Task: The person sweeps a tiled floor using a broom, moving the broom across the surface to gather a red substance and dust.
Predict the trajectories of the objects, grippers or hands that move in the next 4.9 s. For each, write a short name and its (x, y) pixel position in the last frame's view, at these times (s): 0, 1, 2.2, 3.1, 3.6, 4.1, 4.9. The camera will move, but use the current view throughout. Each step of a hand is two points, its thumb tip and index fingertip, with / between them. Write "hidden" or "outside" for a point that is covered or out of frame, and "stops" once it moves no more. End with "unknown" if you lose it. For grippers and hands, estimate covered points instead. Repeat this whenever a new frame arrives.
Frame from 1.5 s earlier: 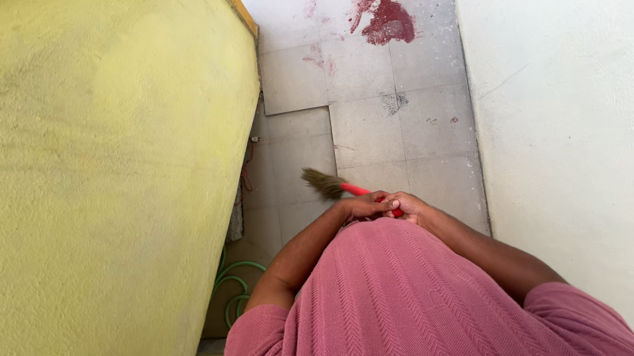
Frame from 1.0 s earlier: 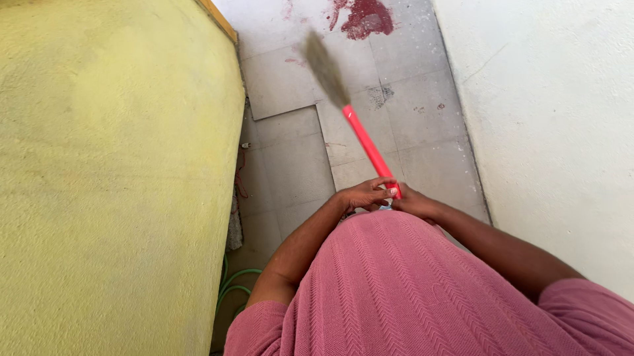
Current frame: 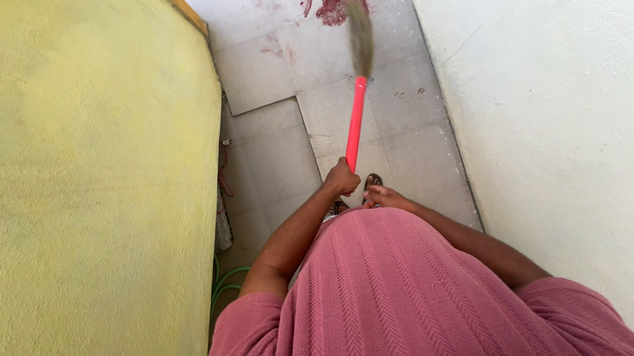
grass broom with red handle: (360, 87) (393, 105) (409, 107) (416, 93) outside (347, 26) (382, 23)
left hand: (352, 178)/(346, 166) (363, 188)/(357, 175) (397, 134)/(394, 138) (395, 102)/(392, 102) (362, 35)/(363, 37) (346, 54)/(344, 60) (363, 30)/(358, 30)
right hand: (366, 192)/(369, 185) (359, 160)/(358, 162) (382, 122)/(377, 129) (385, 93)/(379, 106) (364, 26)/(369, 36) (334, 49)/(332, 62) (356, 32)/(352, 41)

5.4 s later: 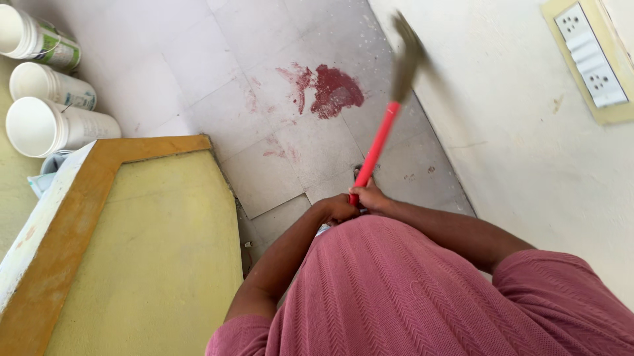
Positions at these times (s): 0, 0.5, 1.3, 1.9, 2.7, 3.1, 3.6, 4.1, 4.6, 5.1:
grass broom with red handle: (391, 111) (363, 90) (328, 89) (336, 149) (322, 200) (301, 143) (332, 169) (328, 147) (280, 44) (327, 170)
left hand: (360, 214)/(359, 212) (360, 158)/(356, 164) (328, 153)/(320, 149) (343, 175)/(337, 171) (376, 178)/(383, 187) (380, 185)/(351, 177) (361, 171)/(368, 174) (372, 113)/(384, 132) (346, 85)/(333, 94) (348, 115)/(352, 132)
right hand: (350, 188)/(357, 177) (345, 141)/(347, 143) (318, 139)/(319, 141) (328, 164)/(325, 169) (358, 188)/(355, 187) (363, 187)/(352, 160) (350, 182)/(349, 189) (370, 141)/(368, 146) (345, 117)/(341, 87) (352, 146)/(357, 153)

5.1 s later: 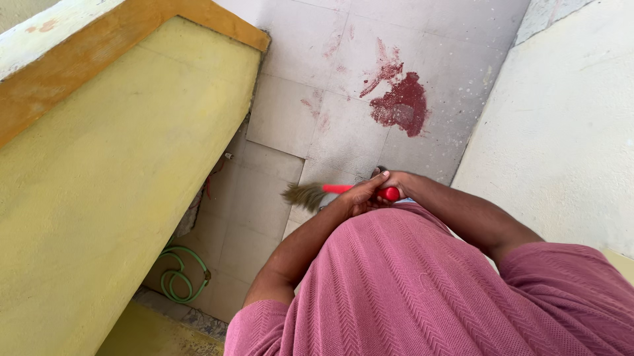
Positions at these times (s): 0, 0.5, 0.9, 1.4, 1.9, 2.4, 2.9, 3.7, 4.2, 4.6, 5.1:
grass broom with red handle: (333, 189) (312, 103) (288, 177) (254, 83) (276, 65) (293, 101) (301, 89) (332, 103) outside (373, 98) outside
left hand: (387, 176)/(378, 180) (362, 154)/(331, 161) (321, 154)/(336, 173) (286, 128)/(286, 138) (293, 121)/(289, 126) (325, 103)/(332, 120) (345, 99)/(344, 120) (361, 104)/(361, 128) (346, 92)/(342, 88) (300, 100)/(302, 101) (268, 70)/(270, 56)
right hand: (369, 187)/(367, 195) (355, 169)/(353, 137) (320, 186)/(319, 188) (284, 146)/(290, 131) (299, 127)/(303, 110) (319, 125)/(317, 126) (335, 114)/(332, 117) (358, 122)/(354, 122) (330, 112)/(334, 107) (321, 89)/(321, 100) (264, 40)/(295, 34)

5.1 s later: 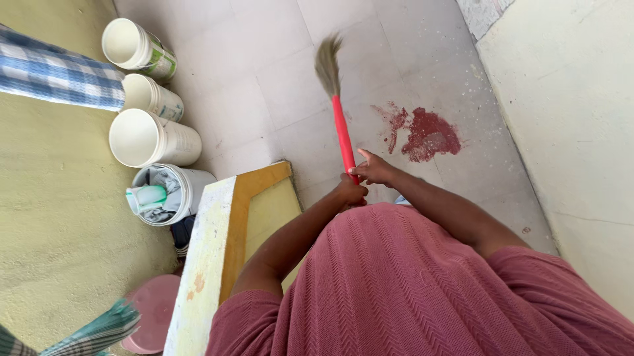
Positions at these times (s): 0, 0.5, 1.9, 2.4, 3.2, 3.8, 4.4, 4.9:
grass broom with red handle: (338, 107) (416, 175) (406, 57) (420, 123) (428, 77) (456, 28) outside outside
left hand: (366, 190)/(353, 179) (366, 195)/(366, 197) (386, 164)/(378, 152) (402, 164)/(398, 168) (404, 128)/(400, 129) (376, 73)/(374, 74) (392, 44)/(387, 47) (409, 24)/(405, 29)
right hand: (351, 172)/(361, 150) (365, 175)/(356, 191) (376, 137)/(380, 131) (389, 148)/(389, 159) (393, 107)/(391, 116) (384, 55)/(381, 70) (382, 21)/(388, 26) (392, 27)/(392, 39)

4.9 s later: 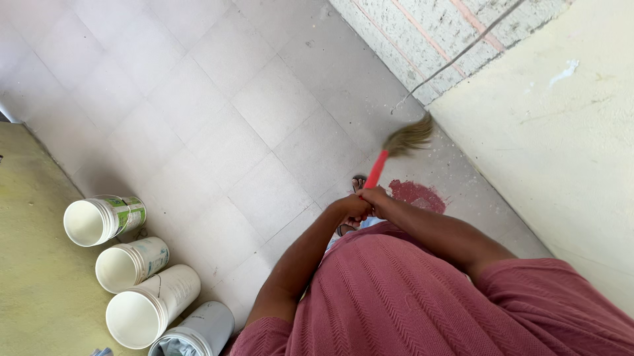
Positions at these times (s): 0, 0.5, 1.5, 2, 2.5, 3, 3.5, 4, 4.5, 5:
grass broom with red handle: (381, 159) (365, 87) (362, 120) (310, 74) (317, 157) (268, 178) (297, 165) (352, 200) (322, 246) (293, 216)
left hand: (373, 211)/(371, 214) (360, 198)/(350, 197) (347, 202)/(343, 202) (337, 181)/(323, 178) (337, 200)/(331, 197) (380, 207)/(383, 212) (382, 209)/(390, 208) (385, 216)/(395, 218) (387, 235)/(395, 234) (361, 255)/(359, 248)
right hand: (354, 193)/(357, 199) (345, 177)/(354, 170) (338, 182)/(341, 185) (318, 162)/(325, 152) (321, 189)/(323, 192) (345, 210)/(326, 186) (365, 203)/(353, 181) (379, 204)/(380, 200) (380, 238)/(366, 227) (355, 233)/(342, 214)

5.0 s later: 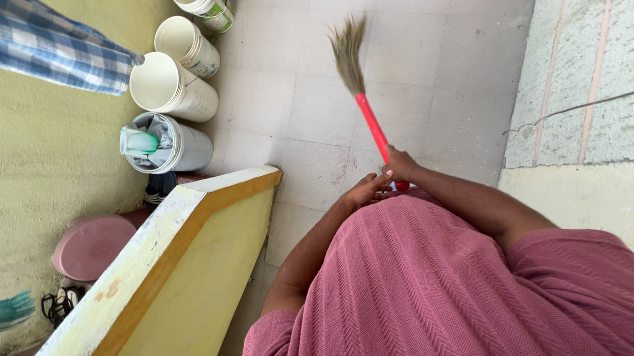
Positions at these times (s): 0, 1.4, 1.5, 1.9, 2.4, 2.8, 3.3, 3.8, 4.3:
grass broom with red handle: (364, 104) (317, 107) (309, 78) (279, 113) (249, 62) (233, 120) (207, 108) (218, 36) (212, 89)
left hand: (389, 169)/(380, 176) (354, 93)/(353, 106) (345, 83)/(338, 105) (317, 85)/(335, 104) (278, 78)/(277, 103) (252, 89)/(267, 110) (231, 81)/(247, 106) (221, 62)/(238, 87) (241, 75)/(251, 100)
right hand: (384, 169)/(389, 148) (349, 118)/(347, 120) (344, 110)/(341, 106) (325, 112)/(321, 118) (292, 97)/(289, 83) (272, 116)/(273, 118) (251, 103)/(251, 107) (248, 62)/(248, 60) (255, 99)/(254, 101)

